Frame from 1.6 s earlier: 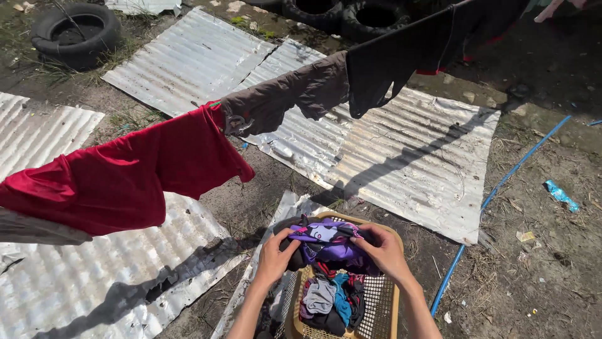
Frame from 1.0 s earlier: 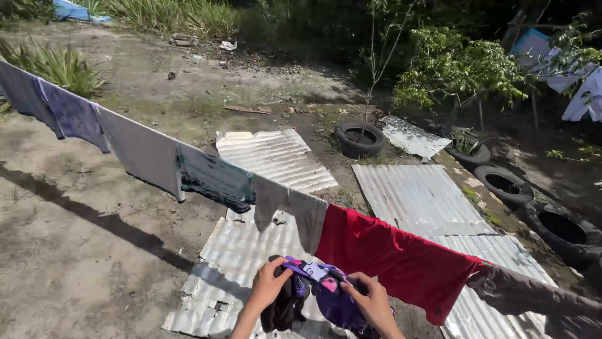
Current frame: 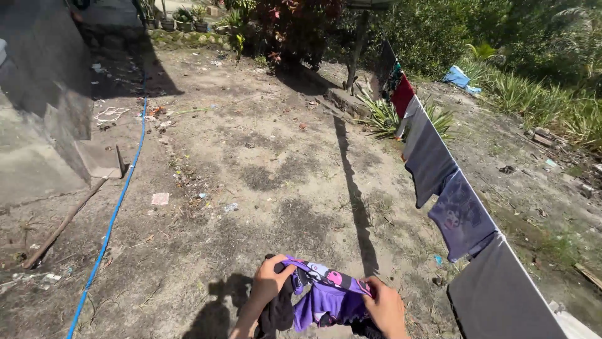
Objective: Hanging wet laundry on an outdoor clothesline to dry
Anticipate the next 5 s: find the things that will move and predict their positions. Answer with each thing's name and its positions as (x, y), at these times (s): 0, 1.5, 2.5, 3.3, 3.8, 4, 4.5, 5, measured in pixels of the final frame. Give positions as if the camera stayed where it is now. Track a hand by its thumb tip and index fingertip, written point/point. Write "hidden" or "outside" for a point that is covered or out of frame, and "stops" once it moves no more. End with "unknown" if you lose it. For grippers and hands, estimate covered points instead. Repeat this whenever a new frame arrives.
purple cartoon-print shorts: (331, 299) (117, 225) outside hidden hidden hidden hidden hidden
dark brown T-shirt: (276, 311) (52, 277) outside hidden hidden hidden hidden hidden
left hand: (294, 265)/(292, 258) (35, 240)/(38, 244) outside unknown
right hand: (367, 295)/(361, 282) (133, 202)/(140, 207) outside unknown

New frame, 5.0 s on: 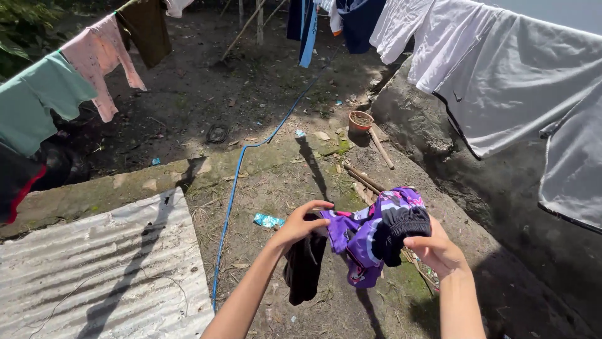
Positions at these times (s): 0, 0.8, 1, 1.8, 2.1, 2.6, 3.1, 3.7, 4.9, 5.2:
purple cartoon-print shorts: (374, 235) (242, 84) (238, 54) outside outside outside outside outside outside outside
dark brown T-shirt: (305, 264) (228, 116) (221, 84) (198, 21) (200, 4) outside outside outside outside outside
left hand: (331, 221)/(333, 203) (259, 90)/(251, 90) (233, 54)/(232, 56) (199, 9)/(204, 4) outside outside outside outside outside outside
right hand: (402, 244)/(401, 211) (261, 95)/(257, 84) (258, 69)/(253, 53) (243, 7)/(241, 10) (242, 1)/(237, 1) outside outside outside outside outside

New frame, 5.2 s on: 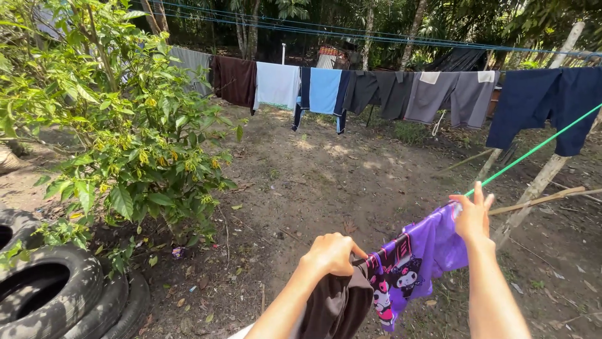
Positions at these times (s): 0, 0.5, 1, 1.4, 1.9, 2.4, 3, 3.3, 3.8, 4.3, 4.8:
purple cartoon-print shorts: (414, 260) (409, 255) (400, 254) (416, 255) (416, 255) (416, 255) hidden hidden hidden hidden hidden
dark brown T-shirt: (335, 303) (336, 304) (332, 308) (332, 301) outside outside hidden hidden hidden hidden hidden
left hand: (346, 266)/(364, 256) (344, 270)/(365, 266) (344, 264)/(357, 258) (343, 257)/(353, 250) outside/(446, 330) outside unknown
right hand: (461, 215)/(450, 200) (456, 216)/(462, 200) (402, 227)/(393, 212) (355, 264)/(354, 251) (432, 338)/outside outside unknown

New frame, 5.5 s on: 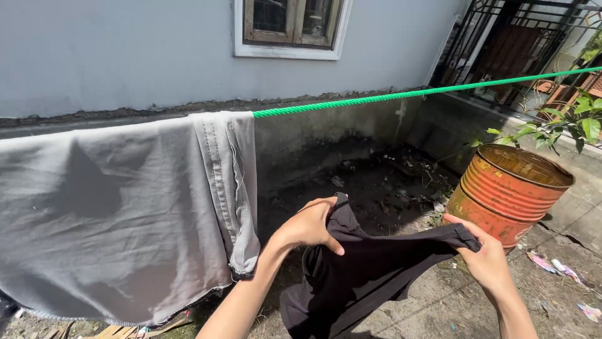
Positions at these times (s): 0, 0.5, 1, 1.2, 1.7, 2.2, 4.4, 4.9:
dark brown T-shirt: (362, 268) (433, 263) (535, 267) (563, 216) (410, 134) (387, 192) (406, 204) (381, 211)
left hand: (341, 255)/(339, 214) (328, 190)/(342, 181) (315, 165)/(347, 133) (372, 57)/(382, 39) (249, 30)/outside (293, 137)/(274, 157) (319, 125)/(294, 135) (319, 259)/(325, 230)
right hand: (450, 243)/(444, 217) (493, 189)/(501, 217) (483, 153)/(505, 163) (440, 89)/(503, 71) (391, 60)/(373, 16) (444, 107)/(456, 109) unknown

